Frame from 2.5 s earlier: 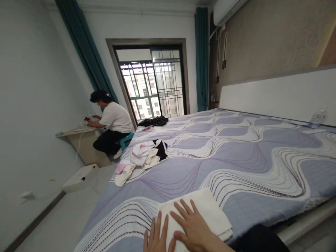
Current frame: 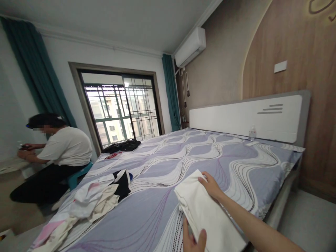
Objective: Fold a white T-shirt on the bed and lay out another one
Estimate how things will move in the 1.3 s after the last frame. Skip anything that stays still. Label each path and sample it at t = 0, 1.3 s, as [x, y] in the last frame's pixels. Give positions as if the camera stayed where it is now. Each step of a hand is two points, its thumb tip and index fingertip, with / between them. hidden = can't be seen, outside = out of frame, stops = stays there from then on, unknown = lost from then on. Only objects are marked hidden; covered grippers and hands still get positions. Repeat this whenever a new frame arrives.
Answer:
folded cream-white T-shirt: [207, 212] [204, 204]
left hand: [203, 217]/[189, 208] outside
right hand: [199, 176]/[198, 175] outside/[146, 243]

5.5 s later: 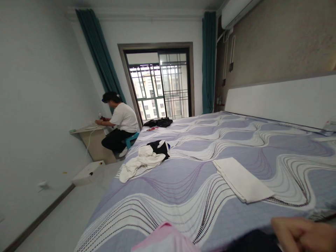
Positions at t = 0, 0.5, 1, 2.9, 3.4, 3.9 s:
white T-shirt with pink print: hidden [246, 232] [183, 208] [162, 194] [174, 195] [172, 196]

